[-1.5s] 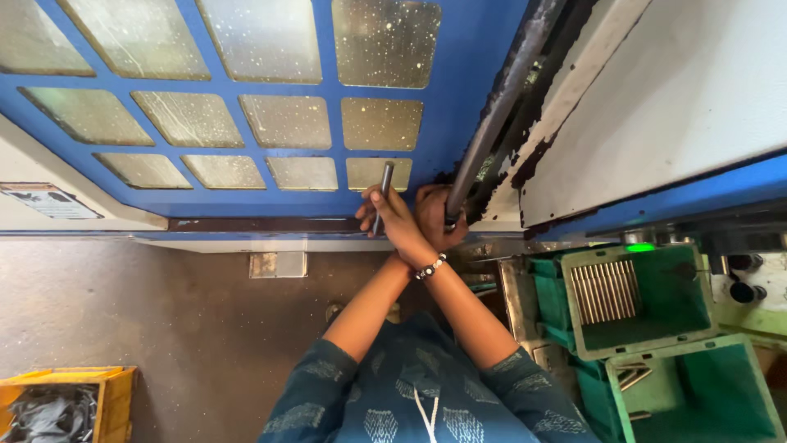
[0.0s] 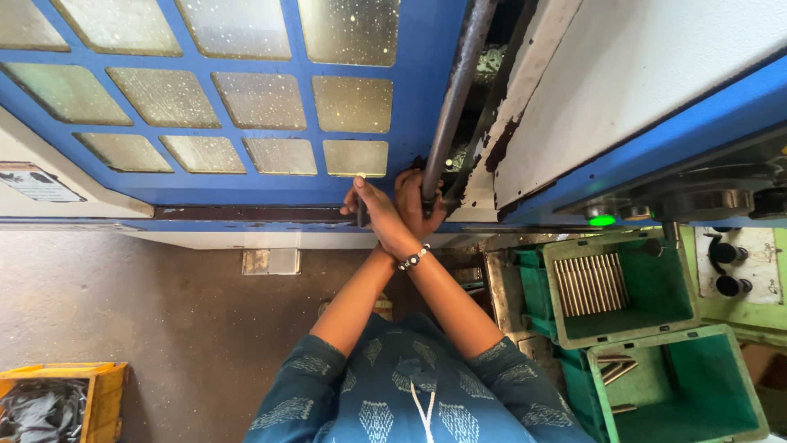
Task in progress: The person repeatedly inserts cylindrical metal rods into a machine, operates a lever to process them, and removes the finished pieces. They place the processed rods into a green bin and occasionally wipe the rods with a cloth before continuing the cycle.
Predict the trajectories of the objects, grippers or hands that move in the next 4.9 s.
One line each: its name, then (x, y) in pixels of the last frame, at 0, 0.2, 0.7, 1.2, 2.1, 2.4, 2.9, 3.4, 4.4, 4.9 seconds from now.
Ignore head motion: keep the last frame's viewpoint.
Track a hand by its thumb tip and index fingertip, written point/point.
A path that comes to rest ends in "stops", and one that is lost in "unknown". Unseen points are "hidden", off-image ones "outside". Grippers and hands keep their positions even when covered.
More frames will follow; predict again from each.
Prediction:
right hand: (360, 179)/(349, 205) (360, 178)/(346, 200) (363, 175)/(349, 202) (358, 177)/(346, 207) (344, 199)/(344, 193) (343, 199)/(343, 193) (340, 190)/(337, 197) (344, 185)/(339, 198) (344, 196)/(343, 202) (341, 198)/(340, 206)

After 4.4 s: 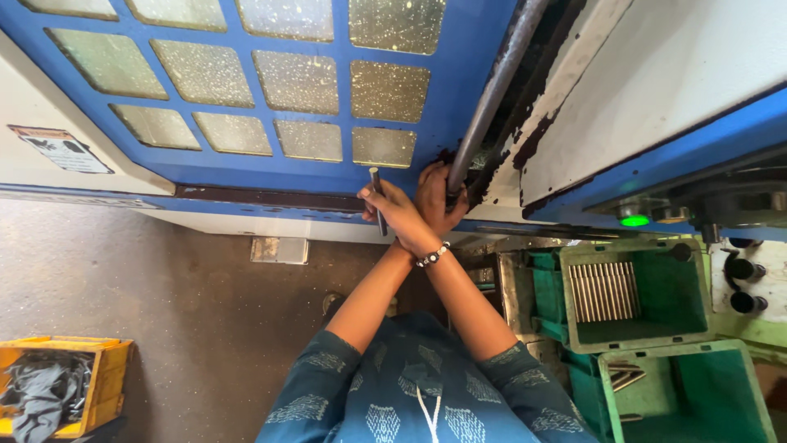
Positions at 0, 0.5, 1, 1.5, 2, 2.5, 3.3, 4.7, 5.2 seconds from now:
plain steel rod: (379, 202) (378, 204) (378, 206) (380, 210) (378, 212) (380, 212) (381, 210) (396, 198) (284, 222)
blue windowed sliding door: (273, 76) (272, 77) (274, 76) (274, 77) (271, 76) (272, 78) (277, 77) (298, 95) (212, 80)
left hand: (461, 192)/(451, 169) (462, 189)/(451, 167) (464, 190)/(452, 167) (465, 191)/(453, 167) (464, 190)/(451, 166) (467, 193)/(452, 167) (468, 194)/(453, 168) (481, 223)/(467, 185) (344, 191)/(341, 177)
right hand: (365, 190)/(363, 197) (362, 193)/(360, 200) (363, 193)/(360, 200) (361, 193)/(358, 201) (361, 193)/(357, 203) (366, 190)/(361, 203) (375, 178)/(365, 189) (395, 173)/(384, 176) (305, 183)/(283, 197)

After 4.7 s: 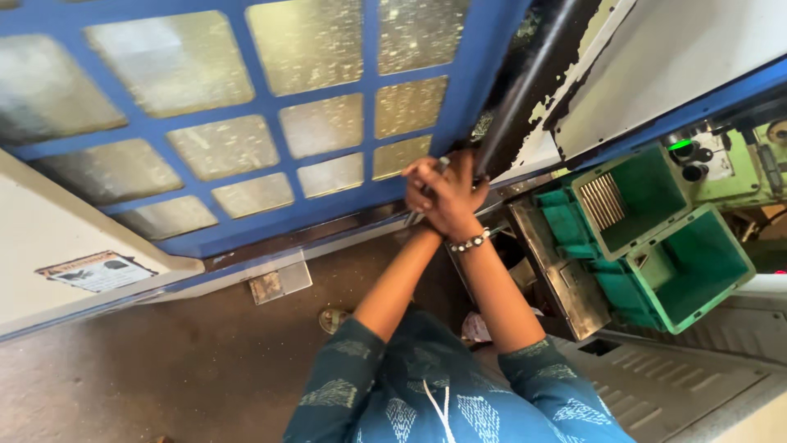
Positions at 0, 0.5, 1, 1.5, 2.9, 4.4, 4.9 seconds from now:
plain steel rod: (428, 190) (353, 249) (296, 166) (290, 138) (258, 127) hidden hidden
machined steel rod: hidden hidden (253, 109) (287, 121) (292, 166) (606, 187) (508, 277)
blue windowed sliding door: (271, 123) (179, 133) (102, 123) (72, 141) (65, 168) hidden hidden
left hand: (486, 185)/(461, 155) (357, 200)/(346, 188) (248, 248)/(238, 251) (246, 262)/(245, 268) (250, 268)/(249, 274) unknown
right hand: (422, 168)/(407, 173) (358, 206)/(341, 226) (275, 117)/(266, 120) (321, 92)/(290, 101) (269, 151)/(274, 127) (598, 191)/(621, 159) (510, 282)/(505, 277)

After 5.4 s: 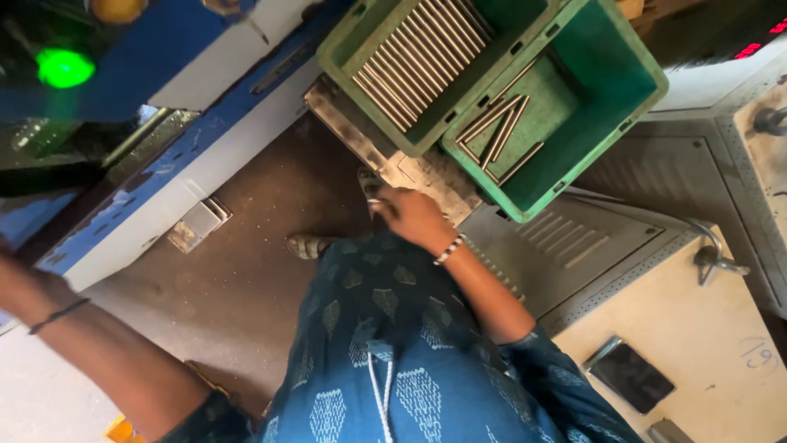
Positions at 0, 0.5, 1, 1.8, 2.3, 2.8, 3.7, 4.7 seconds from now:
machined steel rod: (379, 203) (412, 215) (431, 208) (438, 201) (423, 199) (425, 217) (439, 208) (488, 194)
small metal gauge: hidden hidden hidden (402, 183) (403, 176) (403, 184) (353, 194) (372, 201)
right hand: (372, 209)/(381, 204) (410, 221)/(413, 214) (426, 213)/(431, 207) (429, 178)/(426, 179) (420, 184)/(412, 181) (419, 191)/(410, 200) (438, 172)/(428, 188) (498, 160)/(481, 174)

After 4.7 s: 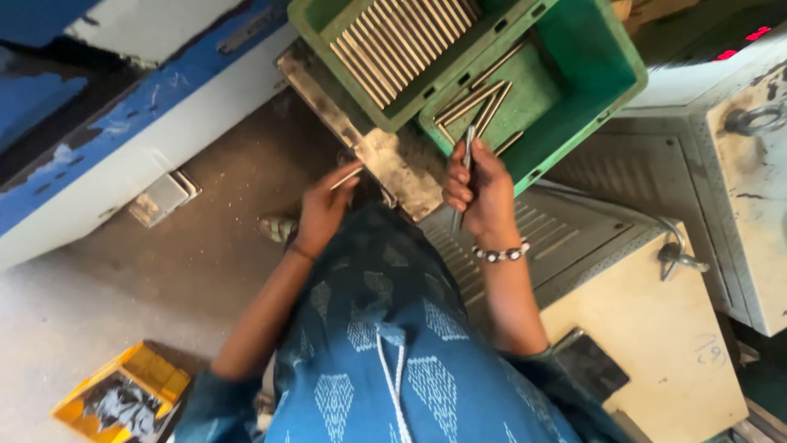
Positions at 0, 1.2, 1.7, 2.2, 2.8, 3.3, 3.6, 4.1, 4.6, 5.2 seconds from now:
machined steel rod: (464, 177) (154, 341) outside outside outside outside outside outside outside outside
left hand: (357, 178)/(365, 158) (142, 373)/(137, 358) outside outside outside outside outside outside outside outside
right hand: (476, 142)/(458, 156) (182, 336)/(162, 323) outside outside outside outside outside outside outside outside

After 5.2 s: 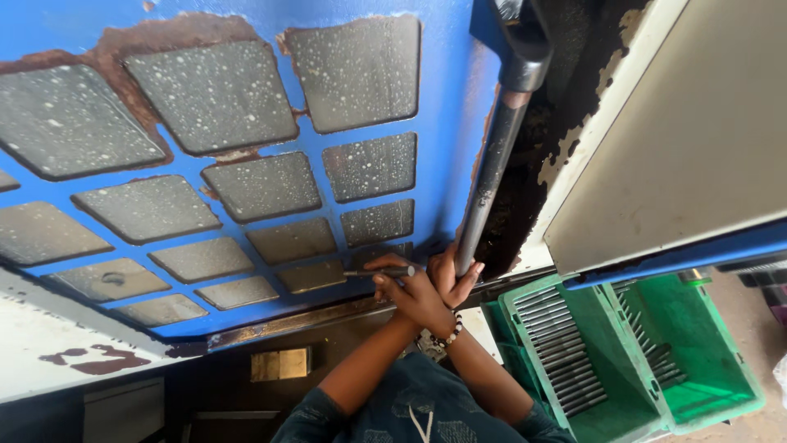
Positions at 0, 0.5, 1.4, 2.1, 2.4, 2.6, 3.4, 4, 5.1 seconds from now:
machined steel rod: (379, 272) (375, 272) (380, 256) (371, 282) (371, 287) (372, 286) (376, 283) (386, 278) (323, 320)
chipped blue windowed sliding door: (258, 178) (255, 177) (270, 244) (273, 242) (293, 255) (290, 252) (281, 263) (268, 292) (250, 282)
left hand: (480, 266)/(468, 240) (480, 275)/(470, 249) (483, 243)/(468, 227) (458, 236)/(449, 231) (458, 228)/(447, 225) (459, 226)/(445, 224) (480, 230)/(462, 219) (494, 234)/(472, 214) (445, 253)/(426, 236)
right hand: (375, 280)/(367, 268) (372, 273)/(366, 269) (362, 265)/(371, 273) (359, 290)/(362, 288) (360, 295)/(363, 291) (360, 297)/(364, 291) (365, 290)/(369, 284) (368, 283)/(373, 279) (317, 331)/(327, 317)

